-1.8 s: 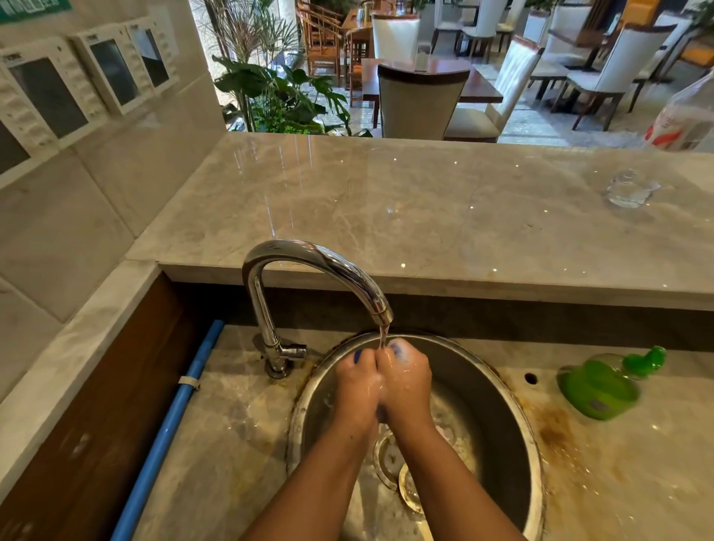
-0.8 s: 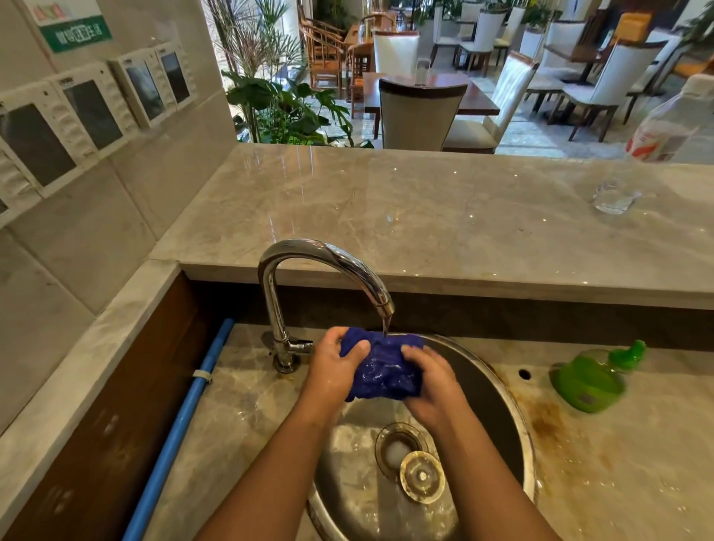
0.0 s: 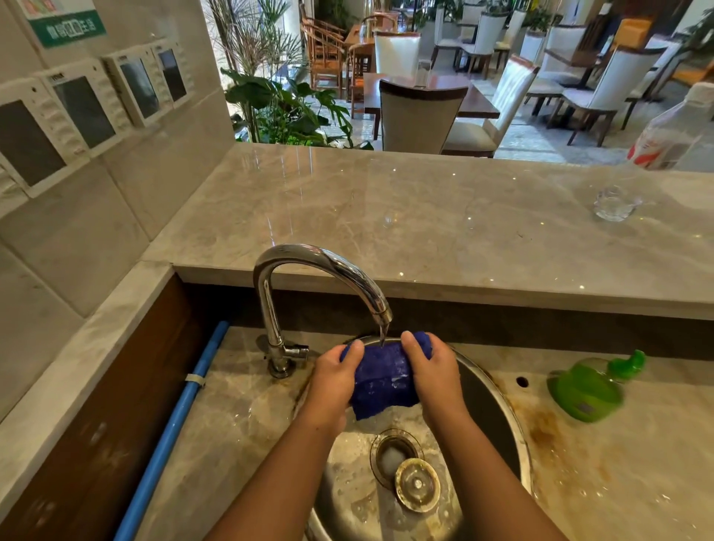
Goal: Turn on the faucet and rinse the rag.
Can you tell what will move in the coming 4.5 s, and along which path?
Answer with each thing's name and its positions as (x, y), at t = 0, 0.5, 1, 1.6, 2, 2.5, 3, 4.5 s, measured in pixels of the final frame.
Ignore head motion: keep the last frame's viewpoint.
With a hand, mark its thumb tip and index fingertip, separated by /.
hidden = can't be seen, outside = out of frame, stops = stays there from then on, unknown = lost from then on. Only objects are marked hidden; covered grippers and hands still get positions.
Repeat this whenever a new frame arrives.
blue rag: (384, 376) (380, 370) (380, 369) (369, 358) (377, 366) (387, 370) (367, 358) (359, 359)
left hand: (360, 341)/(370, 347) (371, 346)/(373, 348) (372, 336)/(376, 338) (363, 332)/(377, 342) (365, 337)/(378, 339) (371, 344)/(384, 347) (355, 327)/(372, 338) (362, 339)/(379, 354)
right hand: (402, 333)/(399, 341) (409, 329)/(397, 331) (399, 332)/(387, 344) (368, 331)/(373, 345) (391, 322)/(398, 331) (397, 323)/(404, 336) (381, 330)/(373, 352) (371, 327)/(361, 358)

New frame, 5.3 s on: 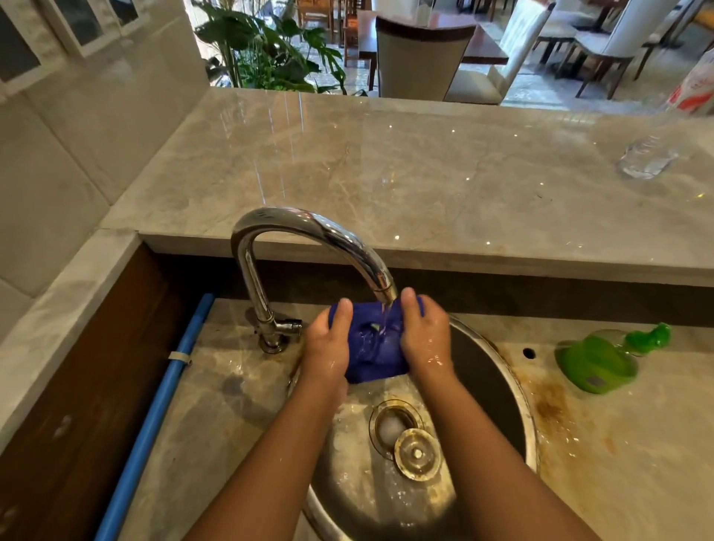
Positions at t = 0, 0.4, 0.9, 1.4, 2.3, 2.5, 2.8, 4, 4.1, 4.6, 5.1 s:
blue rag: (375, 341) (370, 334) (383, 352) (386, 345) (362, 352) (363, 359) (367, 358) (368, 334) (372, 331) (364, 353) (378, 359)
left hand: (349, 301)/(358, 307) (358, 292)/(378, 309) (376, 312)/(382, 313) (363, 310)/(374, 317) (357, 322)/(359, 324) (361, 328)/(362, 327) (350, 328)/(359, 329) (364, 305)/(389, 327) (378, 312)/(404, 335) (355, 306)/(365, 321) (372, 315)/(375, 320)
right hand: (405, 291)/(395, 313) (383, 298)/(375, 318) (397, 301)/(391, 319) (411, 291)/(401, 310) (393, 308)/(382, 322) (390, 317)/(376, 332) (395, 310)/(382, 326) (378, 314)/(368, 333) (382, 310)/(377, 332) (379, 313)/(374, 332) (406, 311)/(398, 329)

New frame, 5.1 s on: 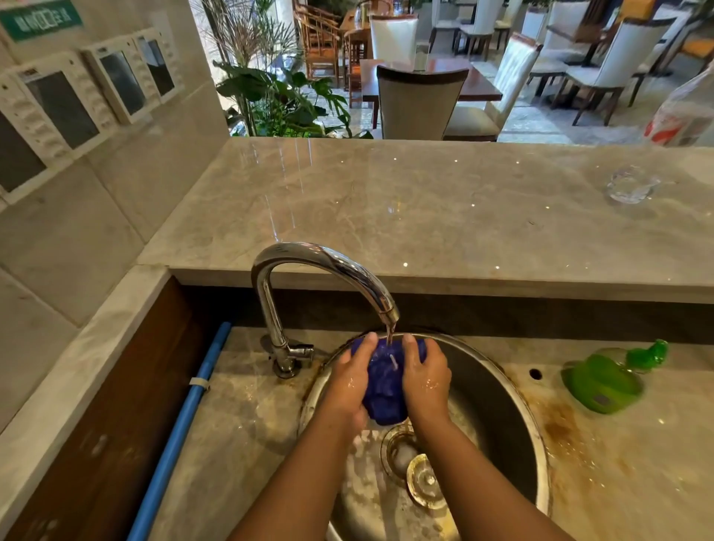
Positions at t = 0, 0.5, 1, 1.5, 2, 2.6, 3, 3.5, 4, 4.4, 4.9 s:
blue rag: (386, 379) (380, 376) (369, 360) (388, 383) (385, 379) (366, 349) (384, 385) (395, 374) (389, 382) (374, 376) (381, 359)
left hand: (379, 337)/(382, 342) (382, 338)/(406, 355) (374, 343)/(392, 363) (376, 340)/(384, 350) (381, 331)/(397, 347) (370, 328)/(386, 346) (374, 345)/(385, 350) (372, 334)/(380, 339) (389, 339)/(393, 340) (368, 337)/(372, 334) (365, 322)/(377, 326)
right hand: (411, 333)/(404, 350) (395, 327)/(388, 349) (374, 338)/(368, 362) (413, 333)/(404, 352) (402, 330)/(391, 353) (381, 322)/(369, 347) (399, 337)/(389, 355) (419, 329)/(415, 348) (389, 333)/(375, 352) (386, 339)/(368, 350) (388, 329)/(383, 340)

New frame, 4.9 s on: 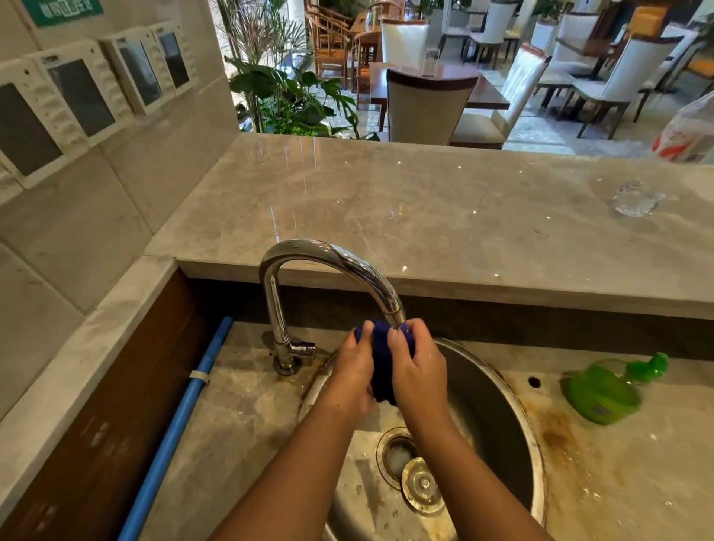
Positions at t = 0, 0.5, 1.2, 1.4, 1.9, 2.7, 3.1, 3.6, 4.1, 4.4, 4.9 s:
blue rag: (383, 360) (399, 342) (381, 358) (386, 370) (371, 364) (373, 355) (395, 370) (383, 373) (374, 363) (374, 368) (369, 364)
left hand: (369, 322)/(380, 327) (380, 329)/(398, 337) (375, 336)/(395, 344) (366, 322)/(376, 330) (363, 317)/(374, 333) (364, 317)/(385, 334) (388, 330)/(395, 330) (383, 332)/(402, 343) (365, 320)/(386, 332) (377, 321)/(398, 329) (362, 322)/(381, 333)
right hand: (392, 330)/(387, 341) (381, 322)/(386, 340) (387, 332)/(380, 350) (414, 330)/(401, 354) (386, 322)/(376, 344) (383, 324)/(375, 349) (415, 323)/(401, 340) (395, 321)/(387, 346) (381, 318)/(376, 342) (382, 312)/(375, 332) (376, 328)/(371, 349)

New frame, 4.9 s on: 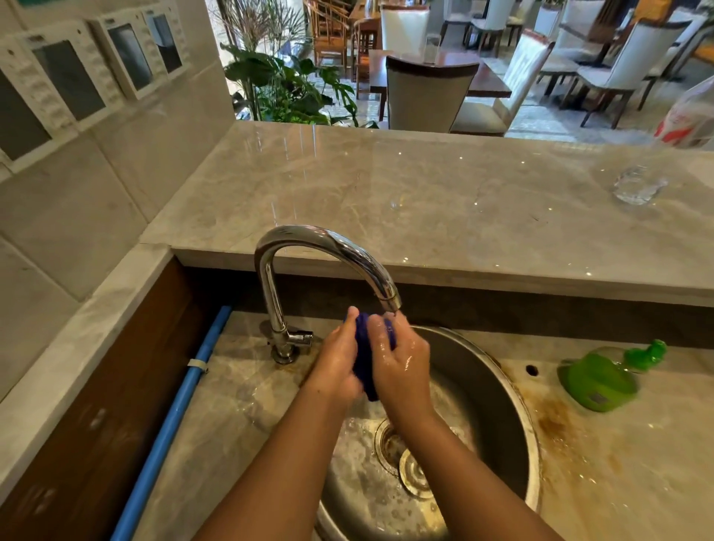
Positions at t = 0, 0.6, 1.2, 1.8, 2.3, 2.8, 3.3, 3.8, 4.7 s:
blue rag: (366, 351) (385, 371) (391, 361) (383, 364) (391, 365) (374, 355) (372, 353) (376, 363) (384, 357)
left hand: (359, 310)/(378, 321) (380, 331)/(388, 334) (407, 336)/(392, 317) (371, 335)/(392, 343) (393, 351)/(390, 326) (360, 325)/(366, 324) (348, 308)/(355, 311) (376, 326)/(383, 325) (376, 320)/(372, 316)
right hand: (373, 315)/(368, 336) (397, 326)/(385, 339) (408, 321)/(383, 340) (397, 311)/(393, 316) (408, 322)/(383, 341) (387, 316)/(390, 309) (398, 316)/(397, 321) (387, 312)/(386, 328) (402, 320)/(395, 327)

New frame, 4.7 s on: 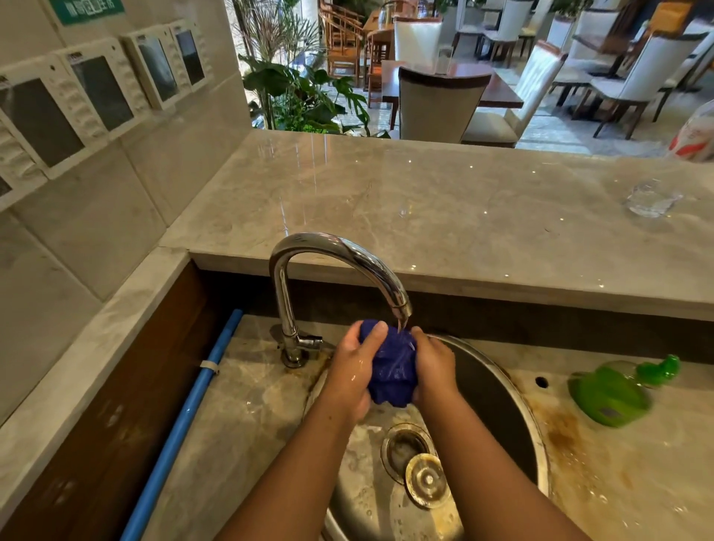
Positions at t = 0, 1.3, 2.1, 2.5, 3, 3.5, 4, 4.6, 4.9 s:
blue rag: (393, 364) (389, 370) (394, 361) (389, 357) (400, 360) (386, 370) (395, 372) (401, 378) (392, 376)
left hand: (386, 327)/(382, 323) (386, 327)/(402, 336) (398, 322)/(405, 324) (371, 307)/(379, 313) (394, 323)/(401, 319) (391, 333)/(392, 331) (380, 333)/(375, 332) (394, 342)/(407, 347) (379, 337)/(397, 342)
right hand: (411, 328)/(404, 335) (403, 319)/(394, 336) (415, 322)/(401, 338) (419, 316)/(402, 335) (416, 324)/(412, 334) (414, 332)/(383, 364) (409, 338)/(399, 344) (410, 326)/(411, 340) (396, 345)/(399, 341)

